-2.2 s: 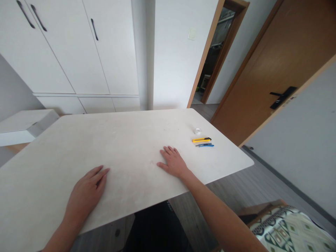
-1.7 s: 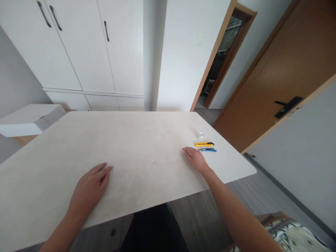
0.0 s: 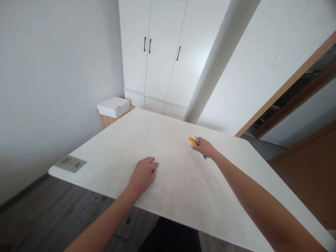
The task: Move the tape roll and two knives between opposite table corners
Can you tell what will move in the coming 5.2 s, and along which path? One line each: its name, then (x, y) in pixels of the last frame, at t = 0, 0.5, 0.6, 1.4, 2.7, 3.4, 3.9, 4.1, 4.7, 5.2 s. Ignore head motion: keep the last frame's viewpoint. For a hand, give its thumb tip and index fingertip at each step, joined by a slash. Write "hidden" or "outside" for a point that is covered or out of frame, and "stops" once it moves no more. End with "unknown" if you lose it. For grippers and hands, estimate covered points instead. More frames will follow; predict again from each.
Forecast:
yellow utility knife: (194, 141) (121, 132) (124, 129) (144, 126) (140, 136) stops
blue utility knife: (198, 142) (126, 135) (129, 133) (140, 139) (143, 142) stops
right hand: (194, 147)/(196, 145) (120, 139)/(126, 134) (123, 136)/(128, 131) (136, 128)/(138, 128) unknown

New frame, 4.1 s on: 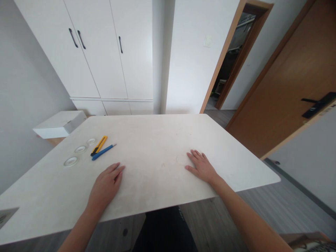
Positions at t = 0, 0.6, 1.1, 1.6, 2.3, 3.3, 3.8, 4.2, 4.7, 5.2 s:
clear tape roll: (70, 161) (70, 161) (70, 161) (70, 161) (70, 161) (71, 150) (71, 146) (82, 140) (80, 142) (106, 137)
clear tape roll: (80, 149) (80, 149) (80, 149) (80, 149) (80, 149) (75, 149) (73, 148) (83, 141) (81, 143) (107, 138)
clear tape roll: (91, 141) (91, 141) (91, 141) (91, 141) (91, 141) (91, 141) (91, 141) (91, 141) (88, 144) (112, 139)

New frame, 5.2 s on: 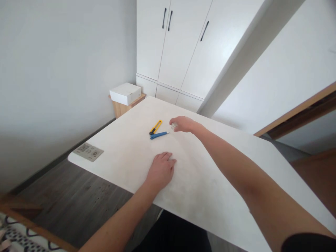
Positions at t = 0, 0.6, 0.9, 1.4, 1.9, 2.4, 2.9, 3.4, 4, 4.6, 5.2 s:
yellow utility knife: (156, 127) (156, 127) (156, 127) (156, 127) (156, 127) (156, 127) (156, 127) hidden hidden (294, 199) (305, 206)
clear tape roll: (173, 125) (225, 162) (224, 162) (267, 163) (278, 176) (281, 177) (285, 178) stops
clear tape roll: (173, 127) (225, 164) (224, 164) (267, 165) (278, 178) (281, 179) (284, 180) stops
clear tape roll: (173, 128) (224, 166) (224, 165) (267, 167) (278, 179) (284, 182) stops
right hand: (176, 131)/(171, 126) (226, 169)/(220, 161) (226, 169)/(220, 161) (268, 171)/(259, 163) (277, 185)/(270, 175) (271, 174)/(270, 163) (168, 130)/(169, 134) unknown

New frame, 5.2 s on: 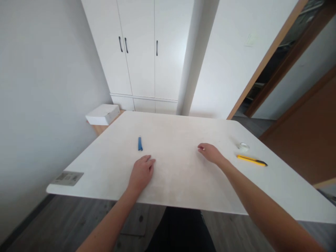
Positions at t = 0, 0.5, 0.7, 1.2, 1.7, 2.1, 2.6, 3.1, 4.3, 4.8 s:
blue utility knife: (140, 143) (137, 140) (141, 138) (246, 165) (265, 169) (277, 170) stops
right hand: (200, 149)/(198, 149) (134, 145)/(139, 142) (143, 141)/(143, 143) (242, 168)/(240, 166) (264, 171)/(256, 166) (238, 163)/(234, 158) (203, 174)/(204, 161) stops

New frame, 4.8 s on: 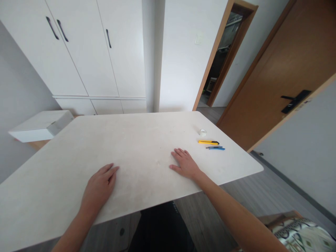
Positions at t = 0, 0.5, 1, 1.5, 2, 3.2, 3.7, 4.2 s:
yellow utility knife: (208, 142) (208, 142) (208, 142) (201, 142) (206, 128) (17, 169) (56, 145) (70, 147)
blue utility knife: (216, 148) (216, 148) (216, 148) (206, 142) (208, 131) (20, 169) (53, 143) hidden
clear tape roll: (203, 132) (203, 132) (203, 132) (203, 132) (202, 132) hidden (66, 149) (76, 146)
clear tape roll: (203, 133) (203, 133) (203, 133) (203, 133) (202, 134) hidden (63, 157) (63, 157)
clear tape roll: (202, 134) (202, 134) (202, 134) (202, 134) (202, 135) (55, 172) (53, 171) (53, 171)
right hand: (170, 166)/(171, 153) (170, 166)/(171, 153) (198, 148)/(193, 147) (212, 144)/(208, 142) (204, 133)/(208, 131) (45, 174)/(53, 163) (58, 149)/(73, 143) (73, 146)/(81, 140)

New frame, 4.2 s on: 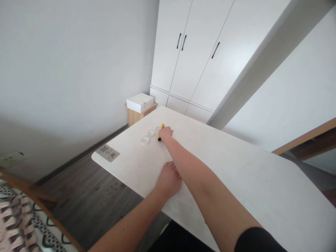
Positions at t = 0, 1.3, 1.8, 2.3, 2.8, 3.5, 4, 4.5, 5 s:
left hand: (181, 173)/(185, 173) (185, 177)/(182, 170) (184, 177)/(182, 169) (183, 176)/(181, 169) (183, 176)/(181, 169) (181, 182)/(182, 165) (182, 183)/(181, 167) stops
right hand: (158, 129)/(162, 127) (268, 233)/(268, 212) (268, 232)/(268, 212) unknown

